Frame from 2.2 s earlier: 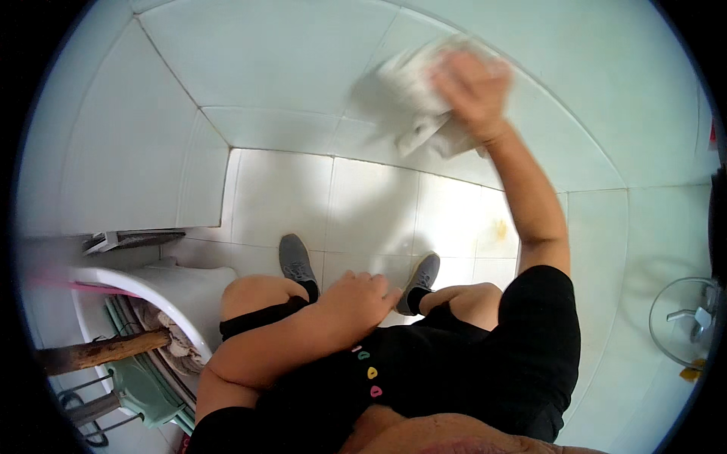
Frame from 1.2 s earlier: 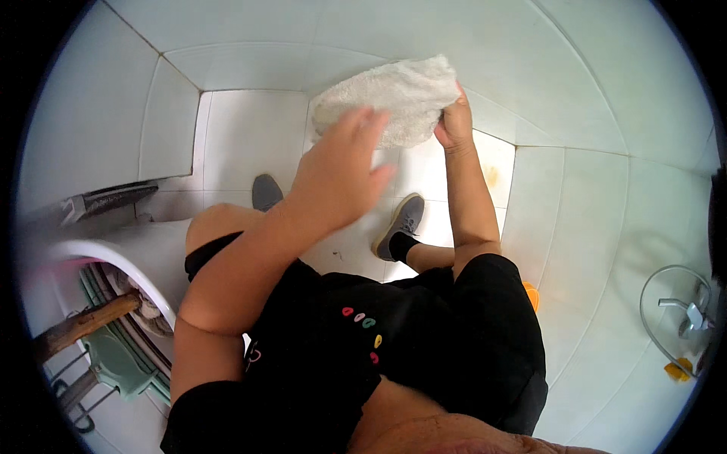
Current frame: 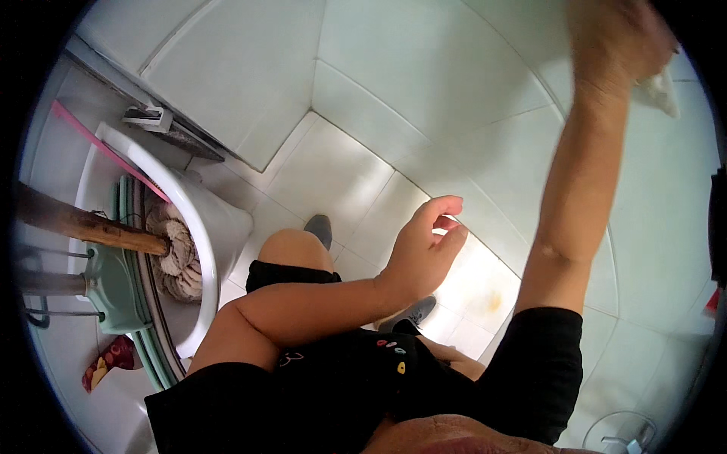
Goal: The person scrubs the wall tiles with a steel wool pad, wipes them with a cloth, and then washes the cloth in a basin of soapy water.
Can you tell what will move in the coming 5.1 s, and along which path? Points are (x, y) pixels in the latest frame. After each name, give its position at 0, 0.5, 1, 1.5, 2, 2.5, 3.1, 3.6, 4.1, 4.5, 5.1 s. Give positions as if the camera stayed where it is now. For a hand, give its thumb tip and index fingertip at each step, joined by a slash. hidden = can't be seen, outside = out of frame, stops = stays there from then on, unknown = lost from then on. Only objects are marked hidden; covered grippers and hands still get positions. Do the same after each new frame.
white cloth: hidden (413, 120) outside outside (455, 98) (535, 286) (532, 277) (532, 282) (529, 265) (525, 256) (514, 252)
long-handled pale scrub brush: hidden hidden hidden (347, 174) (272, 185) (247, 190) (247, 190) (233, 204) (312, 135) outside hidden
left hand: (460, 230)/(458, 204) (427, 242)/(430, 206) (424, 240)/(432, 203) (354, 147)/(353, 122) (278, 100)/(266, 89) (271, 196)/(270, 187) (264, 210)/(263, 203) (256, 215)/(254, 210) (310, 147)/(305, 138) outside unknown

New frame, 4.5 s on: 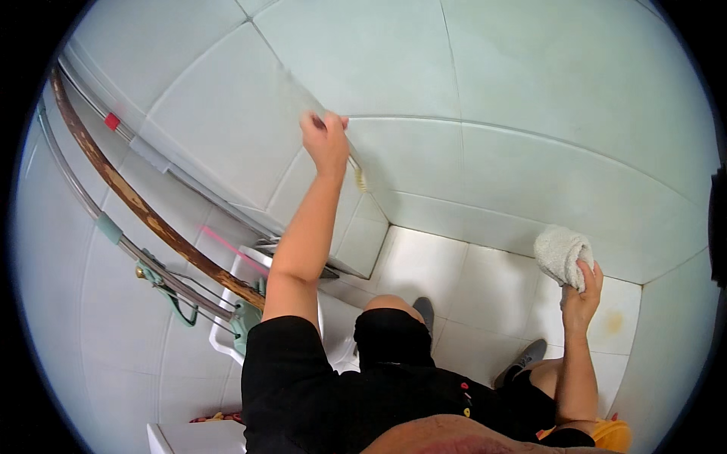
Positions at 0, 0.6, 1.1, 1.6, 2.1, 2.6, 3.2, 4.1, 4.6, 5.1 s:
white cloth: (562, 254) (558, 258) (557, 264) (554, 267) (553, 267) (553, 266) (563, 262) (384, 102) (415, 215) (454, 240)
long-handled pale scrub brush: (327, 127) (259, 61) (219, 19) outside outside outside (283, 15) hidden hidden hidden
left hand: (330, 113)/(327, 114) (264, 49)/(243, 39) outside outside outside outside (277, 22)/(257, 15) (467, 279)/(475, 275) (456, 304)/(463, 302) (432, 312)/(437, 311)
right hand: (571, 285)/(578, 261) (569, 289)/(574, 264) (567, 293)/(573, 269) (563, 294)/(570, 271) (564, 296)/(569, 272) (564, 295)/(568, 270) (574, 293)/(580, 267) (340, 111)/(330, 106) (411, 232)/(410, 228) (447, 250)/(449, 242)

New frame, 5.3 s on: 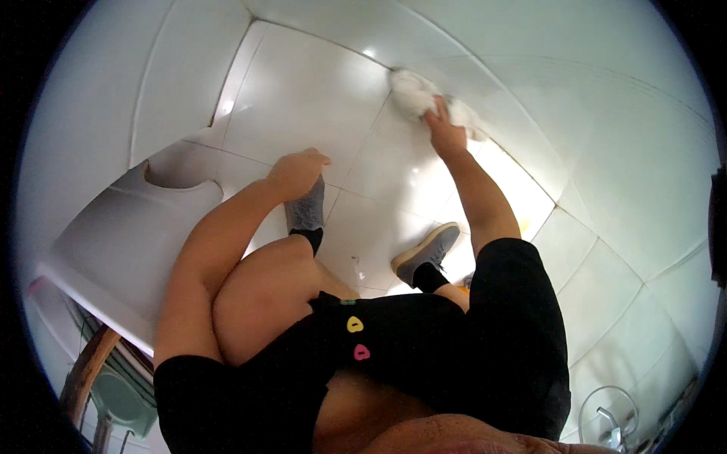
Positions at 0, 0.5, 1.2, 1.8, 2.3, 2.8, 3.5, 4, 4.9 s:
white cloth: (429, 102) (449, 137) (315, 59) (387, 91) (447, 138) (332, 67) (301, 35) outside (212, 62)
left hand: (316, 169)/(324, 162) (351, 164)/(357, 159) (339, 171)/(344, 167) (333, 163)/(337, 158) (360, 147)/(361, 130) (313, 58)/(308, 42) (292, 14)/(315, 8) outside (199, 117)/(198, 94)
right hand: (430, 128)/(425, 116) (445, 133)/(459, 130) (355, 3)/(355, 8) (414, 81)/(421, 81) (471, 140)/(475, 138) (382, 164)/(387, 142) (387, 223)/(388, 213) (387, 225)/(388, 215) (365, 238)/(364, 227)

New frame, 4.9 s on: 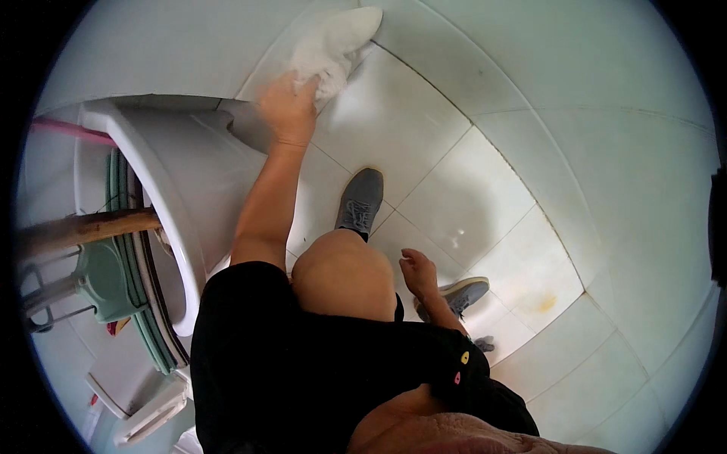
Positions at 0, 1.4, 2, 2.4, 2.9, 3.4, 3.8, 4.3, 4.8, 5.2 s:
white cloth: (327, 54) (569, 101) (585, 244) (551, 226) (479, 140) (472, 150) (443, 133) (345, 27) (535, 203) (512, 216)
left hand: (301, 95)/(308, 75) (394, 238)/(408, 232) (389, 223)/(401, 219) (391, 219)/(401, 215) (394, 222)/(403, 220) (391, 223)/(399, 220) (391, 222)/(397, 219) (389, 220)/(399, 219) (395, 220)/(402, 220) (430, 159)/(442, 149)
right hand: (403, 259)/(405, 250) (510, 112)/(554, 103) (578, 240)/(597, 245) (553, 219)/(557, 216) (449, 122)/(454, 117) (476, 166)/(488, 162) (438, 147)/(459, 126) (368, 50)/(357, 40) (540, 224)/(540, 218) (516, 218)/(526, 209)

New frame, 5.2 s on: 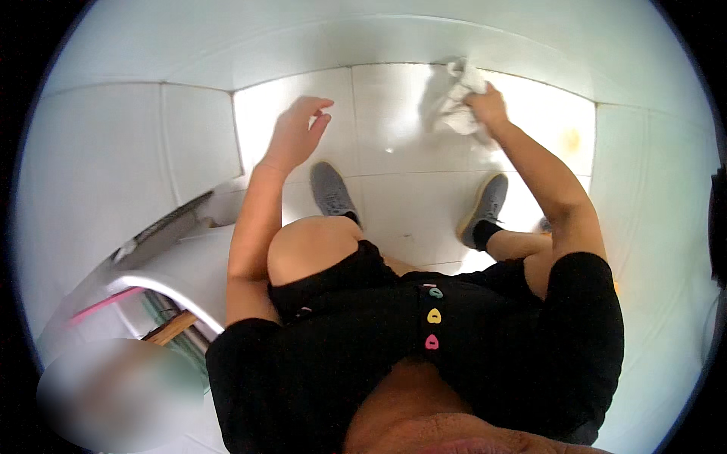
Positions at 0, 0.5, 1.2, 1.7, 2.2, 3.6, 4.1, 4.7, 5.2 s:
white cloth: (462, 100) (257, 107) (458, 65) (533, 70) (565, 96) (598, 76) outside (522, 152) (483, 166)
left hand: (326, 119)/(329, 105) (387, 222)/(392, 175) (362, 193)/(366, 155) (347, 155)/(349, 126) (339, 146)/(336, 119) (398, 192)/(408, 160) (418, 208)/(430, 178) (387, 77)/(365, 57) (428, 125)/(453, 121)
right hand: (464, 98)/(470, 85) (261, 102)/(258, 103) (480, 50)/(475, 48) (530, 51)/(535, 59) (587, 82)/(587, 87) (619, 60)/(615, 65) outside (591, 132)/(571, 96) (543, 180)/(550, 132)

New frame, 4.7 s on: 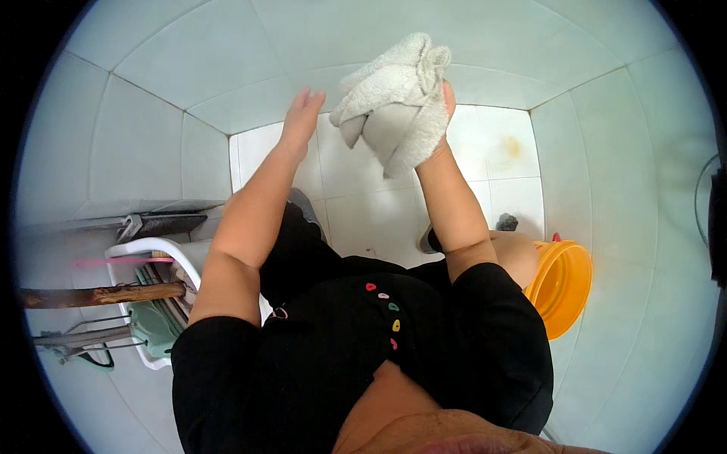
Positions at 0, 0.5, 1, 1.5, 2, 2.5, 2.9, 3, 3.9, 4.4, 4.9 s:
white cloth: (394, 104) (374, 121) (382, 82) outside outside hidden (176, 16) outside (294, 34) (348, 63) hidden
left hand: (324, 96)/(315, 92) (338, 106)/(360, 109) (337, 91)/(363, 86) (354, 158)/(367, 119) (378, 138)/(375, 115) (375, 188)/(381, 154) (370, 176)/(375, 148) (361, 183)/(366, 154) (340, 205)/(339, 182) (327, 212)/(332, 183) (324, 212)/(337, 173)
right hand: (436, 78)/(409, 62) (399, 105)/(401, 83) (382, 89)/(407, 59) outside outside unknown

